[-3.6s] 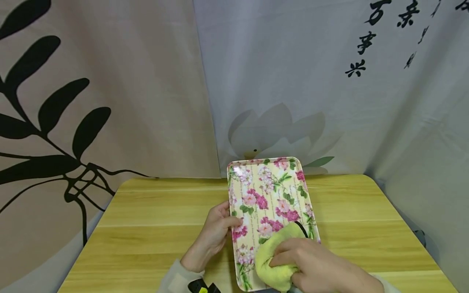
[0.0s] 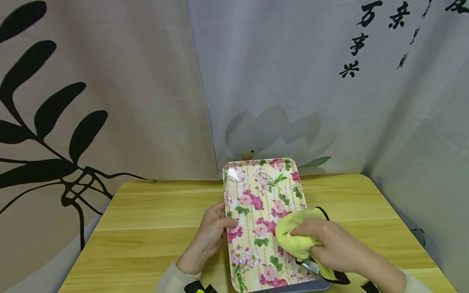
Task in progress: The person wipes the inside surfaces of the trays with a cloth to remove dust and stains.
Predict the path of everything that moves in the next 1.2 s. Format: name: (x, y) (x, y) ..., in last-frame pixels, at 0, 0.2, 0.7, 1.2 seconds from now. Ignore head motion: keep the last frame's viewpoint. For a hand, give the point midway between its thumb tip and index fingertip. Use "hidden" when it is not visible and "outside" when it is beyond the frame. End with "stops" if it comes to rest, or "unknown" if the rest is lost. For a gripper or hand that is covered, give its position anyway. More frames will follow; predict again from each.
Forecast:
yellow cloth with black trim: (298, 234) (302, 242) (308, 255) (324, 253)
right hand: (297, 239) (301, 247) (309, 260) (330, 258)

